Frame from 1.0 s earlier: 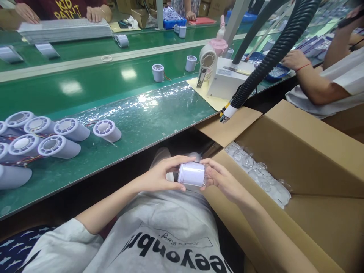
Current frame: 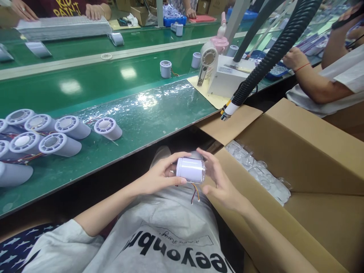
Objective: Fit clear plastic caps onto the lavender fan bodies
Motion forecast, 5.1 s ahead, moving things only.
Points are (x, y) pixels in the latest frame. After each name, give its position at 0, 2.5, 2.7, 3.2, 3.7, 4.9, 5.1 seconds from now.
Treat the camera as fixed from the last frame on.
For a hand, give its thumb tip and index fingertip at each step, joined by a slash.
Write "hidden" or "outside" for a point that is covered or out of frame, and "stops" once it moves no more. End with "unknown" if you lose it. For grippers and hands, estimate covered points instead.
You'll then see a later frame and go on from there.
lavender fan body: (189, 169) (145, 64) stops
clear plastic cap: (199, 171) (145, 68) stops
lavender fan body: (108, 128) (140, 133) (177, 157) (190, 162) (193, 163) (195, 172) (195, 172)
clear plastic cap: hidden (246, 160) (205, 170) (202, 165) (201, 165) (203, 174) (204, 174)
left hand: (187, 183)/(192, 156) (143, 125)/(145, 127) (179, 143)/(184, 149) (196, 175)/(194, 155) (194, 176)/(198, 153) (191, 190)/(201, 156) (191, 191)/(201, 156)
right hand: (203, 185)/(197, 156) (240, 158)/(229, 157) (208, 170)/(201, 153) (200, 166)/(203, 172) (203, 172)/(202, 162) (206, 172)/(203, 163) (206, 166)/(202, 167)

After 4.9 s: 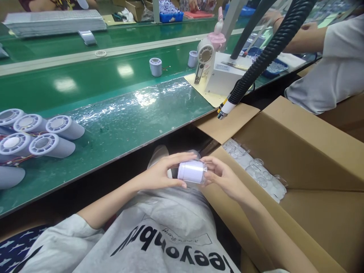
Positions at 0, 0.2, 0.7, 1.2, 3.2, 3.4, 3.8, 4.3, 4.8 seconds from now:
lavender fan body: (191, 172) (191, 173) (191, 174) (190, 172) (138, 64) stops
clear plastic cap: (200, 174) (200, 174) (201, 176) (200, 175) (139, 68) stops
lavender fan body: (65, 127) (65, 127) (65, 127) (65, 127) (95, 118) (147, 134) (179, 165) (184, 164) (185, 165)
clear plastic cap: hidden hidden hidden hidden hidden (210, 155) (197, 158) (196, 164) (195, 166)
left hand: (187, 190)/(197, 156) (187, 191)/(197, 156) (187, 194)/(197, 160) (188, 185)/(194, 156) (106, 124)/(94, 114) (144, 131)/(148, 127) (188, 158)/(190, 161) (189, 180)/(193, 154) (185, 172)/(191, 150)
right hand: (202, 172)/(199, 163) (202, 166)/(199, 167) (202, 157)/(193, 180) (198, 188)/(194, 167) unknown

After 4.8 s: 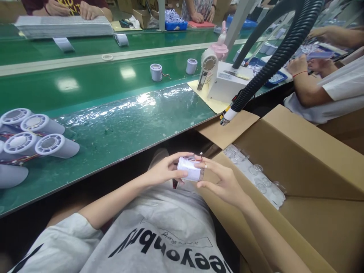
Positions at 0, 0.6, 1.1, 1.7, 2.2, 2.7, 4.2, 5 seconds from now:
lavender fan body: (189, 169) (190, 174) (189, 180) (189, 180) (189, 180) (188, 177) (231, 146) (314, 132)
clear plastic cap: (198, 171) (199, 175) (199, 180) (199, 181) (199, 181) (198, 178) (221, 156) (247, 147)
left hand: (189, 176)/(194, 155) (187, 187)/(195, 158) (184, 198)/(198, 165) (184, 200)/(196, 164) (183, 199)/(196, 165) (187, 191)/(192, 164) (206, 155)/(211, 137) (238, 150)/(241, 129)
right hand: (196, 184)/(194, 167) (198, 190)/(197, 168) (199, 192)/(199, 170) (202, 178)/(197, 171) (202, 164)/(191, 182) (200, 178)/(197, 169) (223, 162)/(213, 140) (241, 162)/(233, 132)

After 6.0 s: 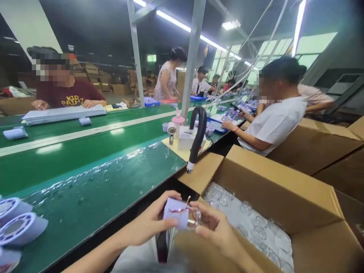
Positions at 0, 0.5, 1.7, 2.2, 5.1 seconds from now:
lavender fan body: (176, 214) (176, 220) (179, 238) (183, 244) (129, 138)
clear plastic cap: (193, 218) (196, 224) (190, 237) (193, 243) (131, 139)
left hand: (178, 225)/(181, 201) (175, 233)/(177, 203) (165, 251)/(173, 200) (170, 254)/(174, 201) unknown
right hand: (194, 232)/(187, 207) (192, 233)/(186, 208) (182, 238)/(173, 215) (186, 235)/(175, 215) (144, 207)/(143, 197)

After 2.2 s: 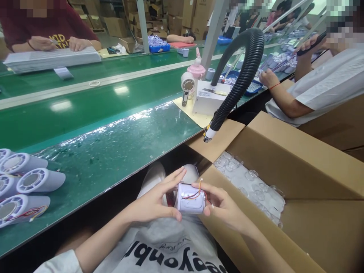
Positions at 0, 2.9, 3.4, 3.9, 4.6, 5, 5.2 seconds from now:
lavender fan body: (190, 199) (132, 95) stops
clear plastic cap: (200, 200) (134, 97) stops
lavender fan body: (40, 181) hidden (113, 167) (164, 171) (179, 184) (186, 198) (182, 197)
clear plastic cap: hidden (151, 179) (127, 188) (179, 198) (209, 205) (202, 179) (199, 179)
right hand: (204, 209)/(189, 185) (154, 173)/(153, 163) (127, 183)/(124, 173) (190, 183)/(172, 181) (212, 205)/(201, 190) (203, 186)/(193, 175) (202, 186)/(192, 182)

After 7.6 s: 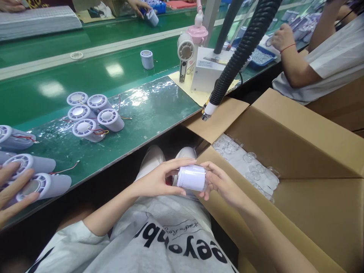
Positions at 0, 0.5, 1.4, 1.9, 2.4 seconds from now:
lavender fan body: (191, 178) (193, 179) (192, 181) (190, 186) (190, 180)
clear plastic cap: (201, 179) (202, 181) (202, 183) (199, 187) (199, 182)
left hand: (188, 197)/(198, 161) (188, 200)/(198, 164) (187, 199)/(196, 162) (183, 205)/(195, 164) (186, 180)/(193, 163)
right hand: (203, 170)/(198, 172) (202, 161)/(188, 181) (202, 191)/(194, 167) (201, 189)/(190, 169) (201, 187)/(192, 170)

